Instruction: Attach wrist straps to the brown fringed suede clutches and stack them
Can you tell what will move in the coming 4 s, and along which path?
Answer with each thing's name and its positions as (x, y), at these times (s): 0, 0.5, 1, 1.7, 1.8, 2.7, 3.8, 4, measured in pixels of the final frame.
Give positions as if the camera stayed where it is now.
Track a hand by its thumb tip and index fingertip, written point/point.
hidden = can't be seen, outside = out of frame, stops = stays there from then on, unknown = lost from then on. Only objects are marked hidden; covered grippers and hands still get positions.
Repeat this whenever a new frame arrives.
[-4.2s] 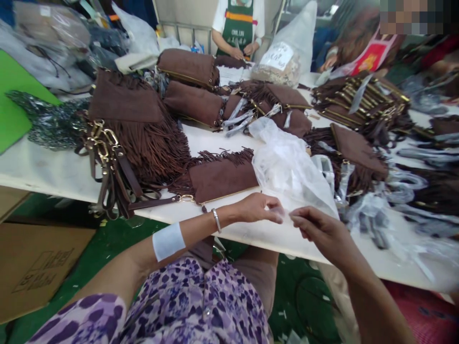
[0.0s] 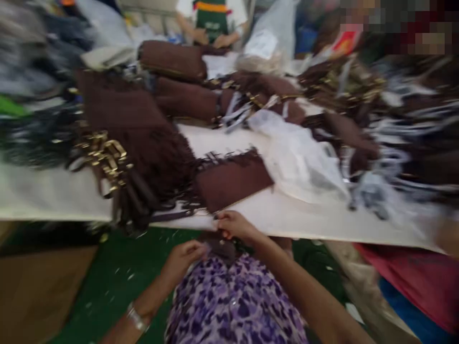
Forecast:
brown fringed suede clutch with wrist strap: (233, 183) (219, 181) stops
small clear plastic sleeve: (204, 244) (197, 250) (198, 251) (197, 250) (196, 250) (197, 245) (201, 249) (202, 250)

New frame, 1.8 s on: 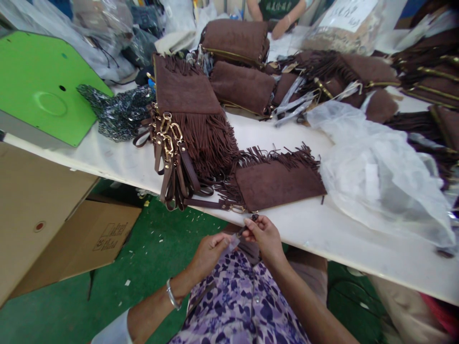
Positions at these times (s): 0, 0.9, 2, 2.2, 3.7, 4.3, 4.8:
brown fringed suede clutch with wrist strap: (278, 183) (278, 184) (279, 183) (280, 184) (284, 183) (286, 190) (275, 202)
small clear plastic sleeve: (233, 243) (235, 238) (237, 243) (239, 245) (241, 240) (240, 255) (230, 258)
left hand: (231, 238)/(236, 247) (233, 236)/(239, 235) (237, 237)/(237, 239) (239, 236)/(237, 242) (240, 234)/(240, 241) (247, 242)/(244, 248) (234, 245)/(233, 248)
right hand: (246, 218)/(251, 223) (247, 218)/(252, 224) (249, 218)/(253, 225) (250, 218)/(253, 224) (251, 219)/(255, 225) (243, 231)/(252, 237) (251, 239)/(247, 236)

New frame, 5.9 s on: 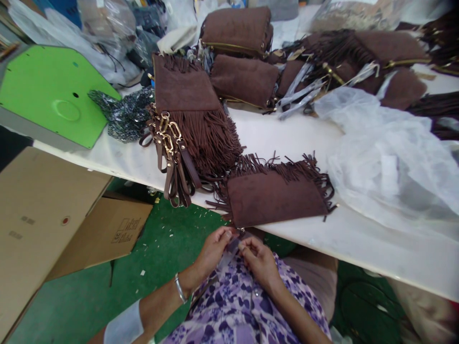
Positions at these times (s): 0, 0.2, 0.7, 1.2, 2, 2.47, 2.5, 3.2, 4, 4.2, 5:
small clear plastic sleeve: (232, 248) (233, 247) (244, 247) (232, 243) (232, 245) (232, 248) (231, 248) (232, 245) stops
left hand: (233, 232)/(236, 233) (234, 233)/(237, 235) (242, 240)/(243, 239) (234, 237)/(232, 243) (235, 237)/(238, 233) (237, 236)/(239, 233) (237, 236)/(239, 233) (238, 233)/(241, 226) (237, 234)/(238, 236) (239, 237)/(240, 238) (242, 242)/(239, 243)
right hand: (241, 245)/(242, 251) (244, 243)/(245, 249) (249, 237)/(249, 243) (248, 236)/(242, 233) (242, 239)/(240, 239) (240, 237)/(239, 243) (240, 237)/(239, 244) (243, 239)/(241, 244) (243, 235)/(241, 241) stops

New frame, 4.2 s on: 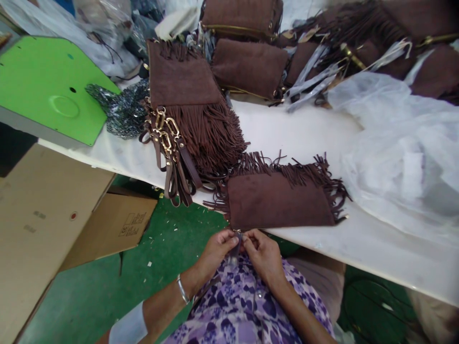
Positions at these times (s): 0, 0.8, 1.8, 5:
left hand: (241, 240)/(242, 240) (244, 245)/(241, 245) (235, 243)/(234, 247) (237, 242)/(235, 242)
right hand: (245, 237)/(244, 242) (243, 237)/(242, 243) (244, 244)/(236, 238) (389, 272)/(379, 254)

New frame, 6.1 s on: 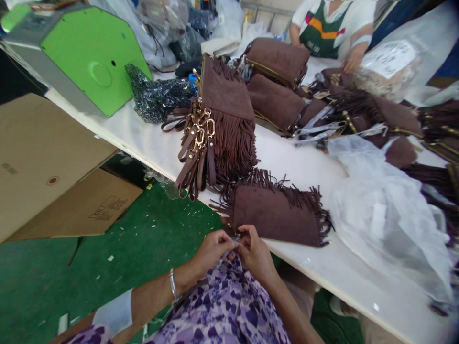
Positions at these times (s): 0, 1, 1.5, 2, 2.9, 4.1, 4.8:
brown fringed suede clutch with wrist strap: (275, 215) (278, 217) (280, 216) (281, 215) (283, 204) hidden (290, 176)
small clear plastic sleeve: (236, 243) (233, 247) (236, 250) (239, 254) (236, 236) (273, 207) (273, 207)
translucent white plastic bag: (387, 212) (387, 212) (387, 212) (387, 212) (387, 212) (387, 212) (418, 216)
right hand: (239, 244)/(240, 232) (252, 235)/(252, 241) unknown

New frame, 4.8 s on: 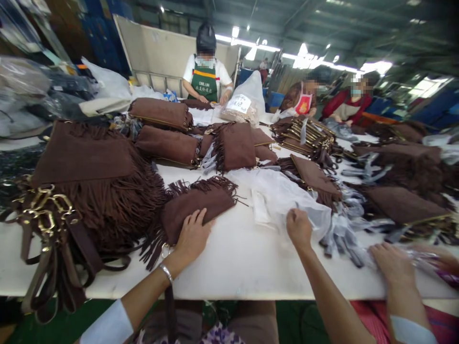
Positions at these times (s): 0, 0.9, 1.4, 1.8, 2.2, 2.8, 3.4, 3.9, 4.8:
long clear plastic sleeve: hidden hidden hidden hidden (270, 229) (269, 243) (213, 311) outside outside
left hand: (208, 230)/(215, 223) (260, 216)/(258, 216) (255, 217)/(256, 219) (259, 218)/(259, 219) (267, 223)/(265, 221) (261, 226)/(267, 223) (202, 341)/(198, 325) outside outside
right hand: (291, 213)/(288, 213) (283, 219)/(280, 216) (286, 227)/(280, 216) (273, 228)/(266, 215) (274, 224)/(267, 220) (281, 263)/(279, 266) (230, 280)/(236, 289) (162, 325)/(170, 326) outside

